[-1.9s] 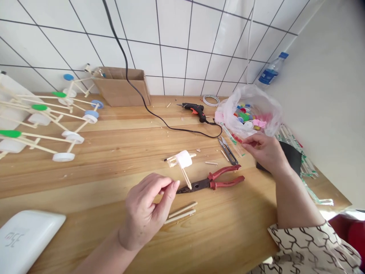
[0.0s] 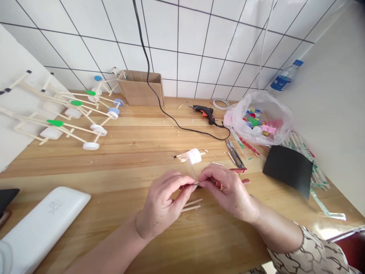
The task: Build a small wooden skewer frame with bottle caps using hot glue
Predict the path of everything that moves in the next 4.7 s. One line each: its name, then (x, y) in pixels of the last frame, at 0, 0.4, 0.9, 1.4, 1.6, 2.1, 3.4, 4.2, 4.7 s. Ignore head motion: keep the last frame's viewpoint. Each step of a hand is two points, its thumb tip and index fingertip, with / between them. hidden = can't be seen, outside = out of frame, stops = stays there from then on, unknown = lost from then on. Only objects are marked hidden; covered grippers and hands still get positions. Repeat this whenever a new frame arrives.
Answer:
short wooden skewer piece: (196, 183) (197, 181) (197, 181) (197, 181) (197, 182) (198, 181) (198, 181) (203, 186) (208, 190)
left hand: (193, 184)/(197, 183) (192, 183)/(195, 185) (193, 183)/(195, 184) (194, 184)/(196, 182) (193, 183)/(196, 183) (193, 183)/(196, 183) (194, 183)/(197, 185) (196, 188)/(201, 191) (200, 191)/(206, 196)
right hand: (201, 181)/(200, 186) (204, 178)/(201, 182) (201, 181)/(200, 185) (200, 181)/(200, 185) (201, 181)/(200, 185) (203, 180)/(201, 182) (200, 181)/(201, 185) (206, 185)/(208, 189) (209, 188)/(211, 191)

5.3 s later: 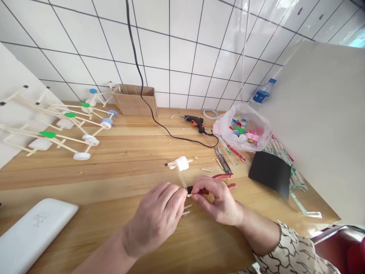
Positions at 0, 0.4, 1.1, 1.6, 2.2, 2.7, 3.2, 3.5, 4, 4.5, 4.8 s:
left hand: (182, 196)/(187, 200) (184, 196)/(190, 197) (179, 200)/(184, 199) (175, 198)/(179, 193) (176, 196)/(180, 194) (176, 195)/(180, 193) (176, 195)/(180, 193) (175, 195)/(179, 193) (174, 193)/(178, 194) stops
right hand: (194, 196)/(196, 199) (195, 195)/(196, 198) (231, 154)/(231, 159) (263, 164)/(257, 161) (251, 156)/(249, 156) (236, 143)/(235, 138) (233, 141)/(232, 141) (235, 143)/(233, 144) (234, 143)/(232, 145) (215, 163)/(215, 163) (210, 163)/(213, 166)

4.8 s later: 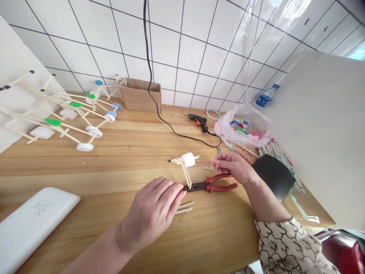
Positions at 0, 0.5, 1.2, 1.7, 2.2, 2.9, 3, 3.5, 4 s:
short wooden skewer piece: (216, 164) (195, 188) (191, 183) stops
left hand: (181, 191)/(184, 192) (185, 193)/(189, 188) (185, 185)/(189, 184) stops
right hand: (214, 161)/(217, 165) (202, 186)/(197, 186) (196, 181)/(195, 186) (196, 181)/(196, 186) (196, 181)/(196, 186) (197, 180)/(194, 183) (196, 181)/(194, 184) (196, 180)/(195, 185) (204, 168)/(203, 171)

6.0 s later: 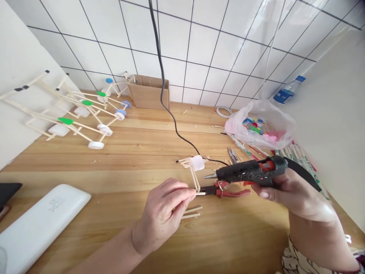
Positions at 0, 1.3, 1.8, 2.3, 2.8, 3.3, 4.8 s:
black and orange hot glue gun: (251, 171) hidden hidden hidden (240, 179) (243, 180) (250, 163)
left hand: (191, 195)/(198, 197) (190, 194)/(198, 196) (189, 195)/(198, 196) (190, 195)/(199, 195) (191, 194)/(197, 195) (190, 190)/(197, 190) (193, 189)/(200, 189)

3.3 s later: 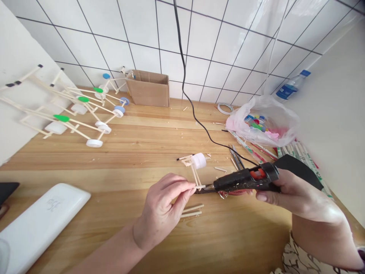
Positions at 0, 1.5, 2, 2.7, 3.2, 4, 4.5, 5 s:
black and orange hot glue gun: (248, 179) (254, 161) (255, 161) (255, 161) (257, 154) (257, 111) (217, 117) (210, 118)
right hand: (255, 196)/(246, 189) (262, 179)/(252, 178) (262, 178)/(256, 183) (262, 179)/(254, 179) (264, 173)/(256, 177) (256, 118)/(254, 121) (214, 123)/(217, 122) (207, 123)/(211, 123)

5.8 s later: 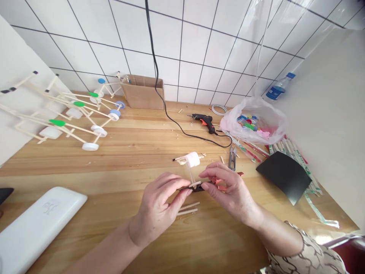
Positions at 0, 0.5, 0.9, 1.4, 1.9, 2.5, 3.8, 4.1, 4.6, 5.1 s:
right hand: (202, 184)/(199, 179) (201, 183)/(199, 185) (202, 183)/(201, 186) (202, 182)/(202, 187) (202, 183)/(202, 187) (204, 184)/(202, 186) (202, 183)/(203, 188) stops

